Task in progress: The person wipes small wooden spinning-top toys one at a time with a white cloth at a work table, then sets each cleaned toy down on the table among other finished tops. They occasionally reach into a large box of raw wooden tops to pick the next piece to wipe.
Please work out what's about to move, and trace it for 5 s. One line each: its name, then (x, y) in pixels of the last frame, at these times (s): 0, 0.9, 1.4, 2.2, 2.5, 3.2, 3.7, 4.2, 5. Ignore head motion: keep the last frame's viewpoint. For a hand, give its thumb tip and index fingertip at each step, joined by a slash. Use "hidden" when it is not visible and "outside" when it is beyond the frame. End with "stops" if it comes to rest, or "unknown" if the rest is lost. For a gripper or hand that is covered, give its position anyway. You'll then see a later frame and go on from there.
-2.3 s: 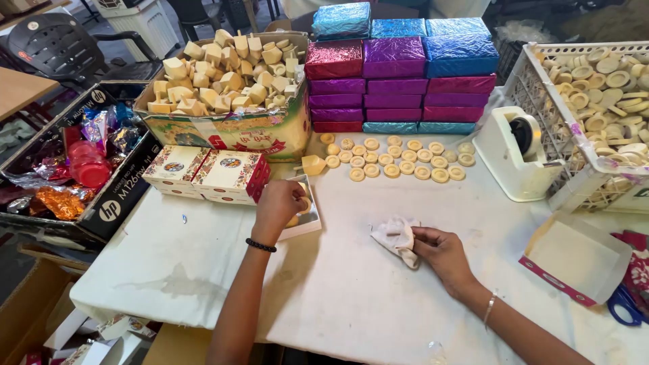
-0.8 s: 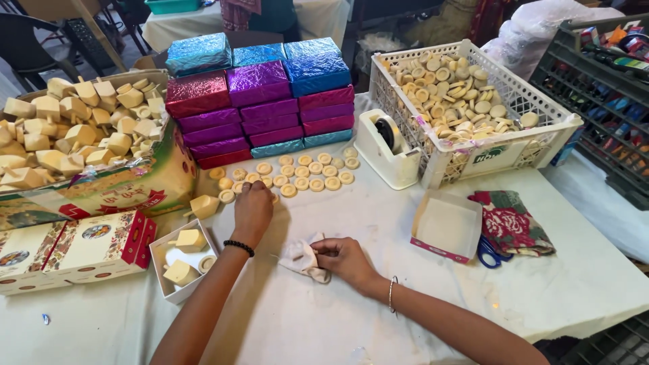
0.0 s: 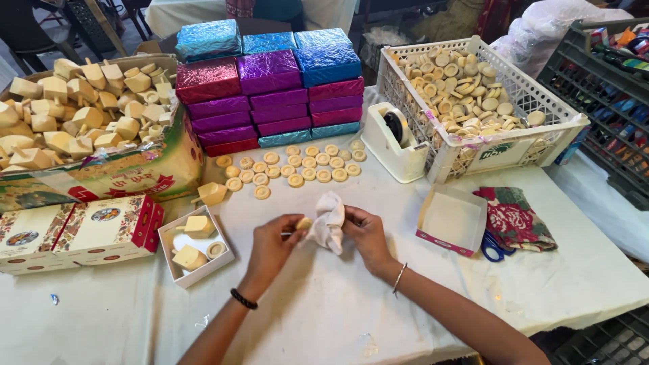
white wiping cloth: (328, 221) (320, 235) (319, 241) (321, 243) (322, 248) (323, 251) (319, 242) (321, 258) (310, 268)
round wooden disc top: (303, 223) (318, 234) (317, 241) (318, 242) (324, 234) (321, 241) (317, 234) (313, 228) (177, 232)
left hand: (303, 231)/(302, 216) (317, 247)/(316, 238) (318, 247)/(314, 232) (321, 249)/(321, 234) (321, 248)/(318, 236) (322, 249)/(320, 237) (320, 249)/(319, 234) (306, 237)/(305, 228) (170, 231)/(172, 229)
right hand: (340, 218)/(333, 210) (329, 237)/(323, 231) (331, 244)/(325, 230) (332, 241)/(327, 225) (334, 234)/(326, 235) (335, 237)/(330, 225) (341, 242)/(327, 224) (328, 242)/(320, 244) (324, 250)/(318, 249)

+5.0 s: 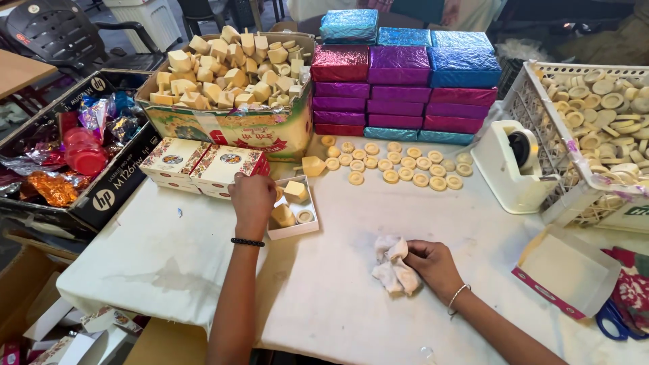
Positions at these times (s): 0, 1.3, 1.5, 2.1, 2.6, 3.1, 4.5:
white wiping cloth: (393, 266) (399, 260) (432, 234) (623, 224) (638, 265) stops
small white box base: (291, 208) (299, 211) (320, 220) (368, 238) (374, 237) stops
white and pink printed box lid: (566, 271) (566, 271) (566, 271) (566, 271) (559, 268) (512, 226) (376, 233)
round wooden disc top: (305, 216) (315, 220) (335, 233) (381, 256) (386, 254) (389, 253) hidden
round wooden disc top: (277, 192) (284, 202) (309, 208) (356, 222) (361, 220) (362, 223) hidden
left hand: (271, 189)/(272, 187) (273, 202)/(267, 197) (296, 206)/(290, 203) (352, 219)/(344, 224) (352, 217)/(352, 208) (357, 215)/(354, 211) (352, 213)/(357, 194)
right hand: (402, 253)/(395, 250) (407, 246)/(400, 242) (448, 218)/(442, 213) outside (587, 240)/(601, 234) (546, 213)/(546, 207) (402, 273)/(396, 262)

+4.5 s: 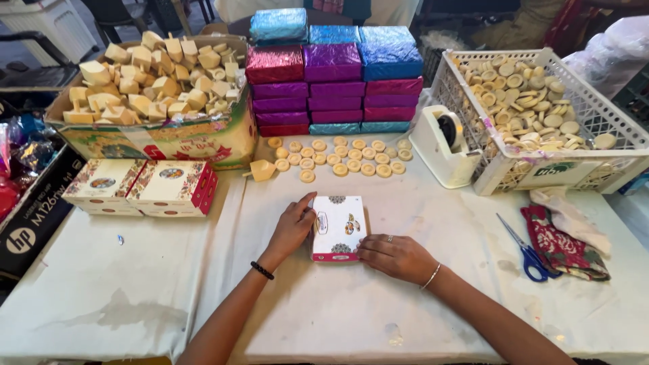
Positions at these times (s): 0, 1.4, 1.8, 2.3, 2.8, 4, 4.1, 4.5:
small white box base: (338, 235) (330, 170) (191, 184) (182, 180) (137, 177) (108, 181) (110, 181) (128, 185)
white and pink printed box lid: (338, 228) (315, 169) (180, 178) (172, 173) (128, 171) (104, 175) (107, 175) (128, 178)
left hand: (312, 213)/(314, 194) (300, 200)/(311, 201) (316, 220)/(314, 214) (317, 214)/(319, 216) (315, 215)/(316, 214) (319, 217)/(316, 212) (323, 218)/(321, 211) (327, 220)/(325, 213)
right hand: (367, 262)/(360, 252) (346, 192)/(339, 176) (210, 180)/(191, 168) (163, 210)/(154, 183) (129, 203)/(112, 179) (116, 202)/(86, 178) (118, 202)/(89, 178) (144, 214)/(112, 189)

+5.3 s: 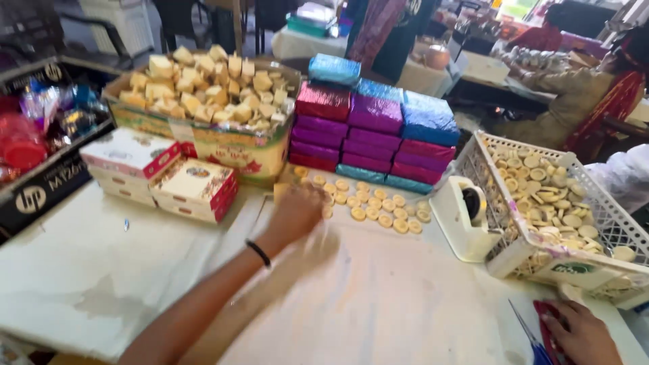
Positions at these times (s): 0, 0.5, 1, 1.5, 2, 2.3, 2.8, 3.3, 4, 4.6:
wooden dreidel top: hidden hidden hidden hidden hidden hidden hidden (342, 201) (342, 242) (382, 302)
wooden dreidel top: hidden hidden hidden hidden hidden hidden hidden (348, 182) (353, 210) (357, 213)
pale blemished wooden dreidel top: hidden hidden hidden hidden hidden hidden hidden (331, 183) (332, 206) (333, 204)
round wooden disc top: hidden hidden hidden hidden hidden hidden hidden (342, 216) (338, 259) (339, 259)
left hand: (320, 213)/(323, 199) (270, 113)/(262, 106) (261, 99)/(236, 97) (272, 127)/(287, 96) (264, 122)/(279, 110) (268, 115)/(284, 102) (265, 101)/(281, 89) (348, 202)/(347, 169) (345, 221)/(344, 192) (338, 215)/(349, 191)
right hand: (548, 317)/(548, 299) (564, 311)/(571, 303) (554, 293)/(562, 283) (552, 290)/(560, 286) (543, 289)/(553, 284) (540, 290)/(549, 284) (541, 296)/(551, 288) (534, 297)/(549, 285) (531, 301)/(545, 284) (530, 303)/(543, 285)

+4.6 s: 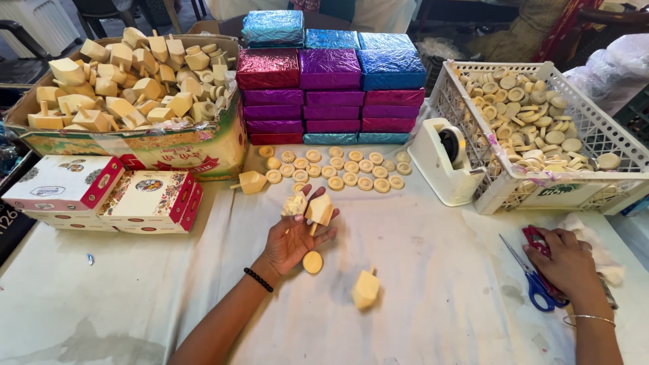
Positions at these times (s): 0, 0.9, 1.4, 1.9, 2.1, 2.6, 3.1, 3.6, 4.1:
wooden dreidel top: (319, 211) (348, 219) (344, 224) stops
pale blemished wooden dreidel top: (295, 205) (295, 207) (305, 214) (339, 256) (333, 246) (253, 203) (282, 188) (240, 128) hidden
round wooden disc top: (312, 262) (312, 262) (312, 262) (320, 260) (323, 260) (270, 225) (297, 193) (287, 200) (287, 200)
left hand: (301, 217)/(311, 186) (300, 219)/(313, 186) (316, 231)/(317, 192) (341, 274)/(361, 241) (342, 271)/(357, 238) (257, 201)/(265, 193) (293, 198)/(280, 176) (249, 141)/(233, 104) (155, 74)/(143, 56)

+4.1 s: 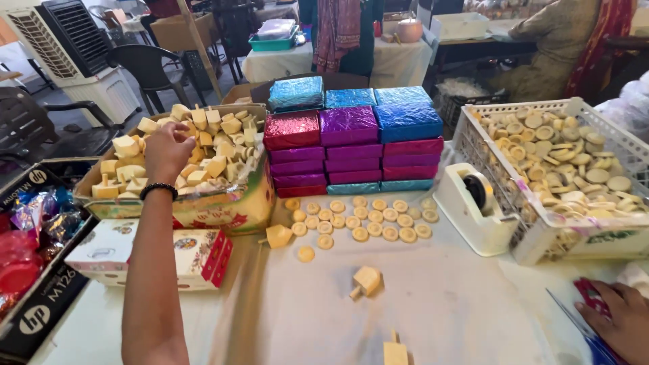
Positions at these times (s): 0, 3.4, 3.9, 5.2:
right hand: (576, 306)/(587, 280) (615, 304)/(626, 283) (606, 294)/(616, 272) (585, 313)/(596, 279)

